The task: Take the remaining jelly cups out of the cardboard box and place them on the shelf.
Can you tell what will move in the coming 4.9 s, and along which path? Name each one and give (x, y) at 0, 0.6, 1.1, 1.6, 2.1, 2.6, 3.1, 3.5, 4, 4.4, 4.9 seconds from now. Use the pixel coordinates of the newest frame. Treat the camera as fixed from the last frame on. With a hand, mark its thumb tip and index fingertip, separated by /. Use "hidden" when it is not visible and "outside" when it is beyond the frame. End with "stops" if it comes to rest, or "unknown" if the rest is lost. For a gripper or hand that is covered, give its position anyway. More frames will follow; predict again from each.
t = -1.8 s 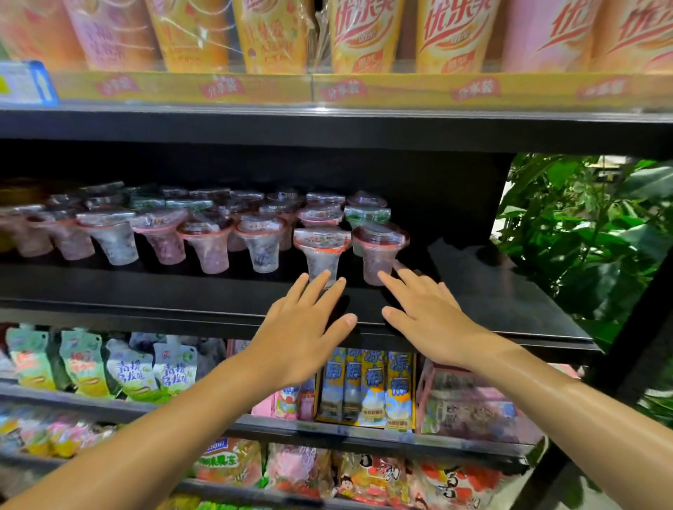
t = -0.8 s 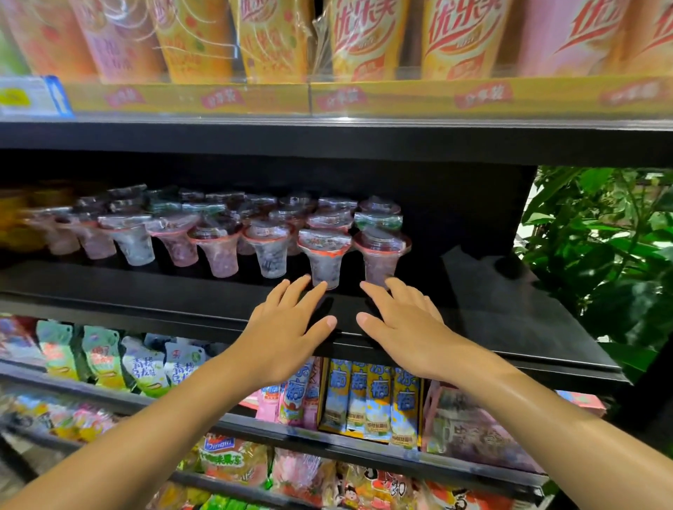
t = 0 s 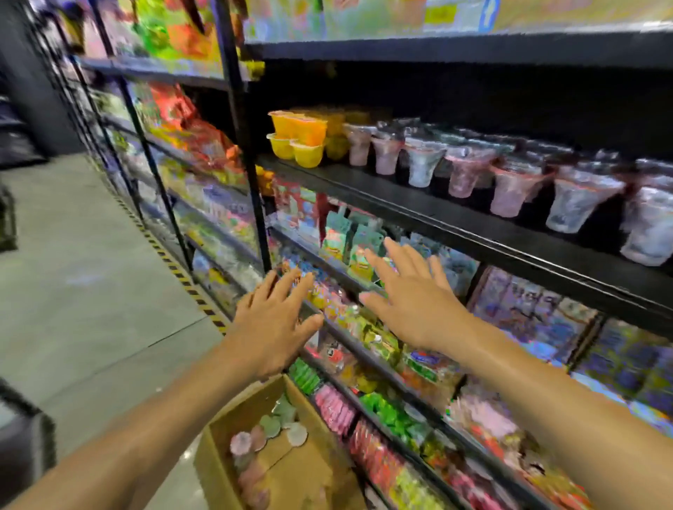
green jelly cup: (284, 409) (284, 409) (284, 409) (284, 409) (284, 409) (283, 410) (278, 414) (251, 373) (207, 274) (209, 239) (269, 231)
white jelly cup with red rim: (297, 433) (297, 433) (297, 433) (297, 433) (297, 433) (289, 437) (287, 440) (275, 403) (253, 291) (252, 241) (353, 229)
left hand: (325, 311)/(312, 267) (223, 372)/(221, 339) (237, 380)/(232, 356) (268, 420)/(265, 395) (275, 420)/(278, 396) (279, 408)/(280, 396) (274, 409)/(278, 400) (253, 370)/(249, 370) (202, 267)/(214, 256) (206, 229)/(219, 215) (264, 220)/(281, 206)
right hand: (362, 289)/(367, 246) (253, 373)/(266, 338) (258, 373)/(265, 350) (279, 425)/(283, 400) (294, 442)/(290, 422) (290, 436)/(289, 425) (291, 438)/(291, 423) (278, 404)/(278, 391) (251, 287)/(260, 278) (250, 248)/(256, 234) (330, 257)/(350, 241)

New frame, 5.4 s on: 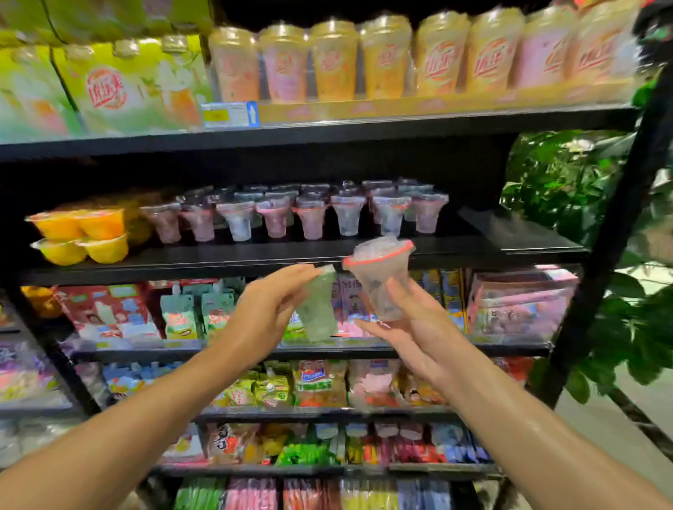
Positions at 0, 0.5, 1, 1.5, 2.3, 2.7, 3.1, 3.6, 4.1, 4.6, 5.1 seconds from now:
green jelly cup: (317, 304) (422, 257) (450, 222) (478, 220) (497, 214) (495, 213) (504, 207) (504, 207) (504, 207) (496, 197) (479, 191)
white jelly cup with red rim: (382, 277) (495, 250) (506, 216) (518, 205) (538, 211) (537, 211) (547, 206) (547, 206) (547, 206) (531, 199) (512, 193)
left hand: (299, 293)/(319, 272) (396, 251)/(421, 228) (424, 225)/(451, 202) (463, 223)/(483, 206) (487, 218)/(493, 208) (484, 220)/(493, 205) (489, 232)/(495, 222) (509, 249)/(490, 226) (507, 244)/(485, 221) (499, 236)/(481, 216) (486, 230)/(467, 207)
right hand: (385, 284)/(374, 270) (481, 262)/(486, 241) (496, 225)/(500, 216) (506, 218)/(511, 202) (518, 225)/(544, 197) (525, 225)/(545, 194) (534, 240)/(541, 216) (524, 254)/(521, 230) (524, 242)/(521, 221) (512, 231)/(512, 215) (492, 223)/(495, 209)

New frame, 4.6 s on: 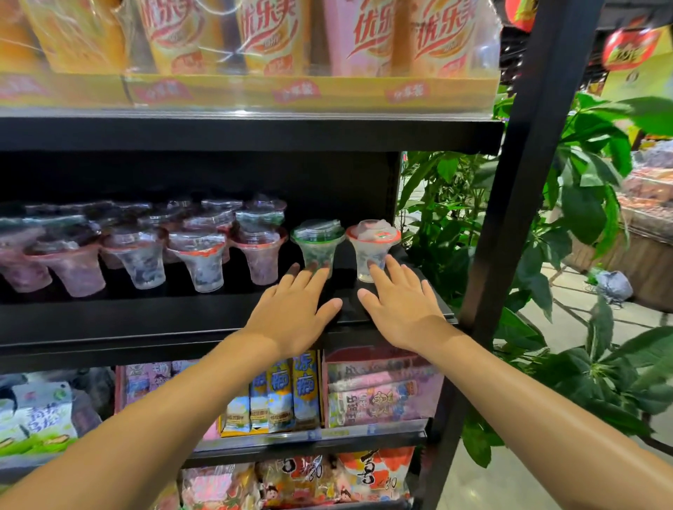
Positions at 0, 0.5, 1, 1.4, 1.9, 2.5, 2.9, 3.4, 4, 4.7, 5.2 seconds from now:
green jelly cup: (318, 246) (313, 230) (310, 224) (309, 219) (309, 213) (309, 210) (309, 210) (310, 210) (311, 215) (311, 215) hidden
white jelly cup with red rim: (373, 247) (362, 232) (355, 222) (353, 217) (351, 214) (350, 212) (350, 210) (350, 209) (350, 215) (350, 215) hidden
left hand: (338, 297)/(327, 262) (336, 280)/(319, 244) (335, 271)/(313, 236) (325, 261)/(313, 227) (329, 248)/(312, 218) (329, 241)/(312, 213) (331, 242)/(314, 213) (338, 240)/(312, 214) (335, 289)/(310, 272) outside outside
right hand: (362, 287)/(371, 260) (347, 268)/(359, 246) (339, 259)/(351, 237) (343, 254)/(347, 233) (344, 253)/(347, 226) (338, 245)/(349, 222) (337, 243)/(349, 221) (339, 241)/(351, 220) (336, 251)/(348, 249) outside outside

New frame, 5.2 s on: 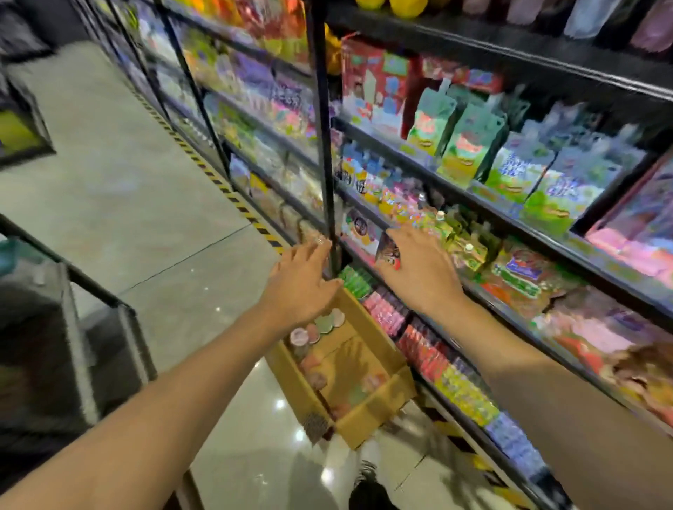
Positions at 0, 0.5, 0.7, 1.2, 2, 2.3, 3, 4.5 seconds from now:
green jelly cup: (324, 323) (324, 323) (324, 323) (324, 323) (325, 326) (327, 325) (267, 182) (654, 2)
white jelly cup with red rim: (336, 317) (336, 317) (336, 317) (336, 317) (334, 324) (338, 324) (298, 166) outside
left hand: (342, 276)/(328, 237) (315, 269)/(305, 245) (316, 278)/(309, 267) (319, 326)/(317, 312) (320, 326)/(324, 318) (323, 325)/(327, 316) (266, 194)/(258, 185) outside/(602, 7)
right hand: (379, 259)/(390, 230) (337, 264)/(342, 247) (333, 276)/(337, 262) (334, 314)/(337, 304) (340, 322)/(335, 315) (344, 321)/(340, 315) (301, 181)/(315, 174) outside

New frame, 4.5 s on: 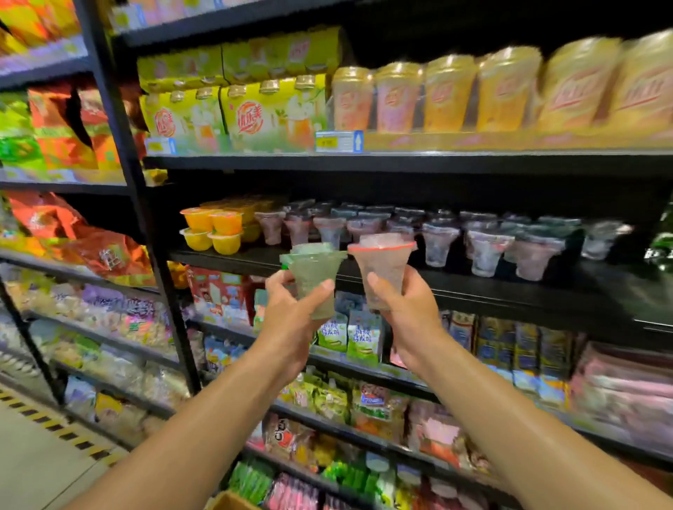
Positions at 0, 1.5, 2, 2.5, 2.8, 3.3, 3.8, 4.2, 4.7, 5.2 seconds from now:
green jelly cup: (314, 278) (640, 272) (641, 273) (634, 273) (630, 273) (626, 272) (626, 272) (626, 272) (620, 260) (609, 254)
white jelly cup with red rim: (382, 268) outside outside outside outside outside outside outside outside (662, 260)
left hand: (335, 284)/(304, 273) (630, 279)/(601, 259) (628, 283)/(601, 263) (628, 287)/(597, 270) (628, 293)/(595, 272) (653, 321)/(630, 284) (664, 336)/(637, 298) (656, 328)/(632, 291) (636, 310)/(613, 279) (633, 301)/(606, 275)
right hand: (367, 277)/(376, 263) outside (670, 289)/outside (669, 286)/outside outside (662, 315)/outside (669, 325)/(666, 301) outside/(671, 297) (664, 307)/(662, 289) (644, 292)/(647, 280)

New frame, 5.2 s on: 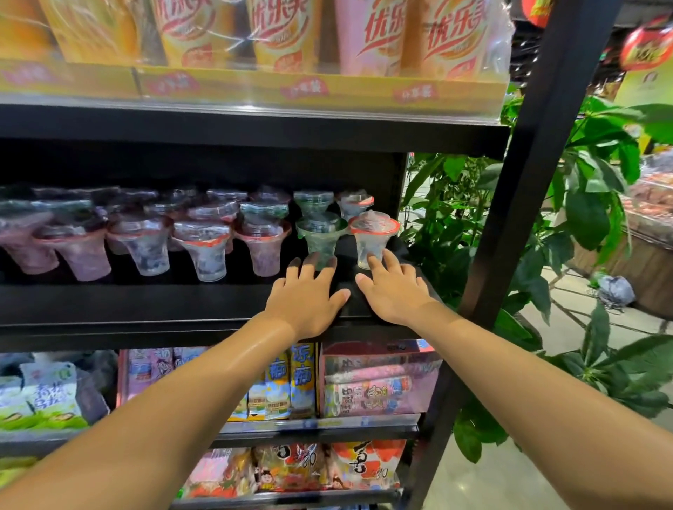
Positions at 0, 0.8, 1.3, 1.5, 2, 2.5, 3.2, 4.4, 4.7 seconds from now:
green jelly cup: (321, 238) (320, 229) (317, 225) (316, 224) (318, 226) (318, 226) hidden hidden hidden
white jelly cup with red rim: (372, 237) (369, 230) (365, 225) (362, 224) (365, 225) (365, 225) hidden hidden hidden
left hand: (346, 288)/(332, 259) (340, 273)/(324, 242) (339, 266)/(320, 236) (338, 265)/(319, 235) (338, 276)/(322, 243) (262, 321)/(248, 273) outside outside outside
right hand: (359, 274)/(370, 257) (352, 265)/(364, 248) (350, 258)/(358, 243) (348, 256)/(357, 244) (344, 265)/(356, 238) (295, 284)/(301, 250) outside outside outside

